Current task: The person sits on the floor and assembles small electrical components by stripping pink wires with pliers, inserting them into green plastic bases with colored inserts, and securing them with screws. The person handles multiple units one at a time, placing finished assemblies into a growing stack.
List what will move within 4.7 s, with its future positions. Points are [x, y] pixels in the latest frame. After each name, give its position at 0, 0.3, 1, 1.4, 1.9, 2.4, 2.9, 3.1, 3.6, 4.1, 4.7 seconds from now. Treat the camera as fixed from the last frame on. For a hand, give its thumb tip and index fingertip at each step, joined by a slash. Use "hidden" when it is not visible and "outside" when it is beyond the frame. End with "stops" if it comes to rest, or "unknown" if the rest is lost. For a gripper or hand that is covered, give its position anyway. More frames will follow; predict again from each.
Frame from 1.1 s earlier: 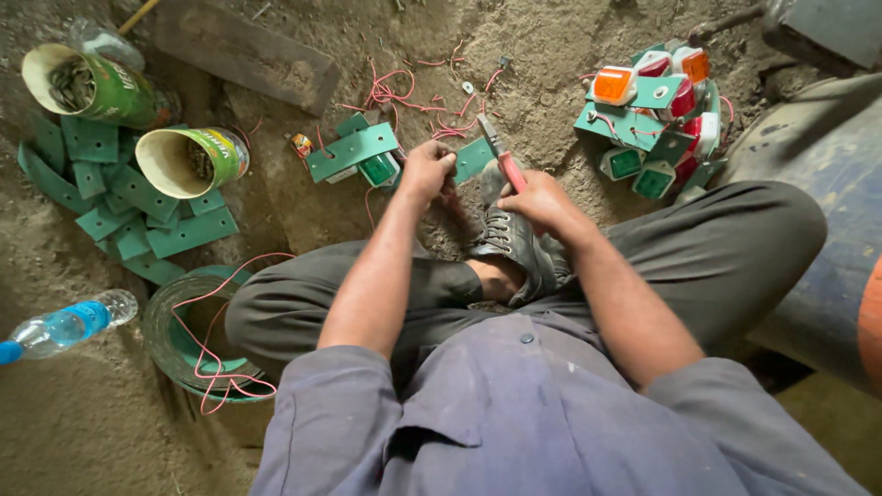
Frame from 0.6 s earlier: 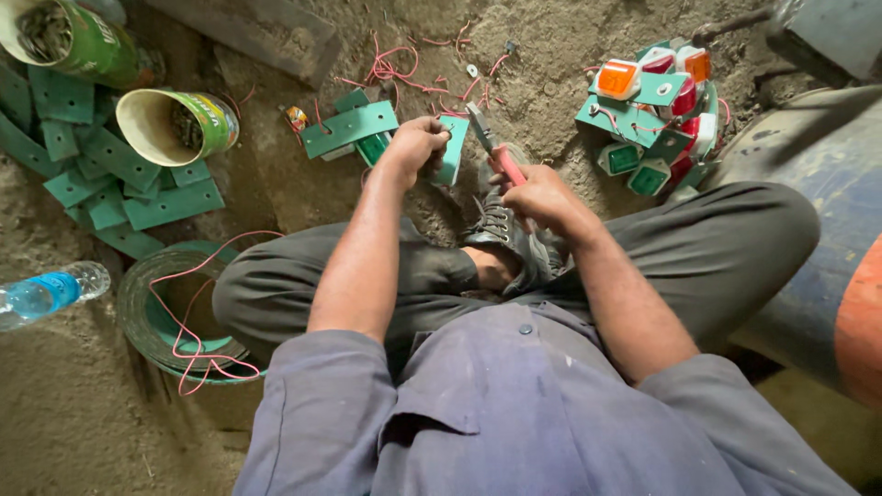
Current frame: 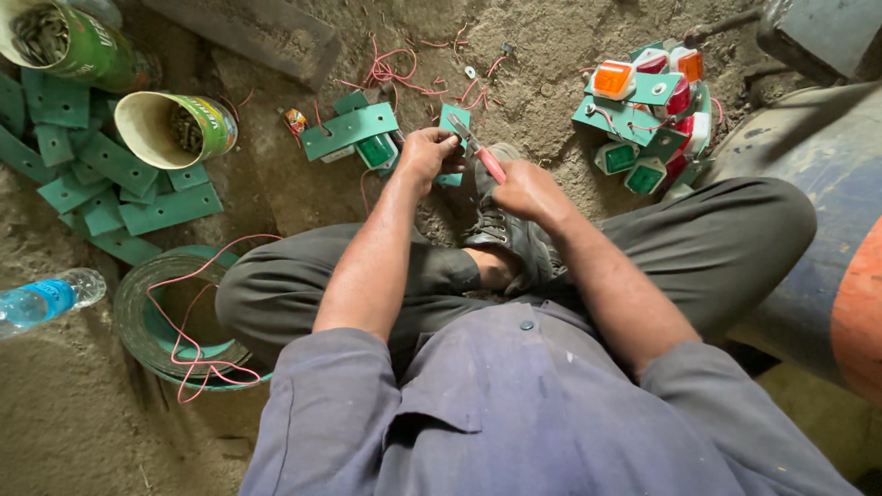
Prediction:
pliers with pink handles: [481, 152] [485, 154] [482, 150] [465, 169] [475, 173] [549, 144] [517, 151] [508, 159] [497, 162] [490, 167] [489, 169]
green plate with red lamp and pink wires: [453, 142] [456, 144] [458, 141] [444, 122] [449, 157] [474, 166] [451, 170] [453, 173] [453, 170] [437, 150] [438, 150]
left hand: [460, 132]/[465, 135] [464, 139]/[468, 141] [460, 138]/[464, 142] [436, 124]/[439, 138] [458, 140]/[452, 152] [468, 150]/[469, 129] [454, 137]/[453, 142] [456, 139]/[456, 141] [466, 147]/[463, 147] [468, 149]/[475, 151] [469, 152]/[477, 154]
right hand: [503, 191]/[490, 174] [513, 190]/[504, 180] [501, 177]/[501, 156] [478, 189]/[454, 171] [481, 188]/[457, 169] [540, 179]/[529, 159] [522, 198]/[510, 185] [522, 202]/[518, 194] [518, 199]/[499, 159] [516, 199]/[492, 165] [512, 195]/[496, 165]

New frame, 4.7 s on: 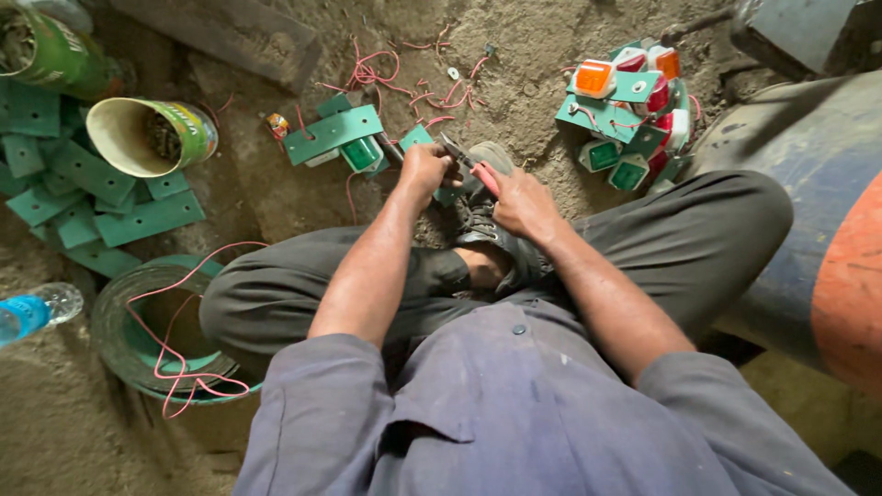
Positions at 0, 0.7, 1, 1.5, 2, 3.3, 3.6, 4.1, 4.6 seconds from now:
pliers with pink handles: [477, 169] [469, 173] [495, 148] [481, 154] [492, 157] stops
green plate with red lamp and pink wires: [425, 152] [428, 130] [428, 148] [366, 131] [383, 136] [438, 147] [442, 151] [430, 145] [399, 125]
bunch of green plates with green lamps: [339, 135] [339, 135] [339, 135] [339, 135] hidden [352, 149] [337, 139] [313, 133] [339, 169]
left hand: [456, 153]/[464, 155] [438, 115]/[439, 127] [421, 119]/[414, 130] [351, 103]/[352, 114] [353, 100]/[358, 116] [347, 131]/[339, 117] [309, 116]/[315, 100] [282, 115]/[283, 99] [360, 115]/[373, 87]
right hand: [500, 196]/[483, 165] [488, 199]/[463, 185] [494, 186]/[486, 173] [487, 197]/[500, 169] [418, 201]/[422, 140] [441, 131]/[416, 134] [444, 140]/[433, 129] [424, 137]/[415, 125] [395, 116]/[389, 99]

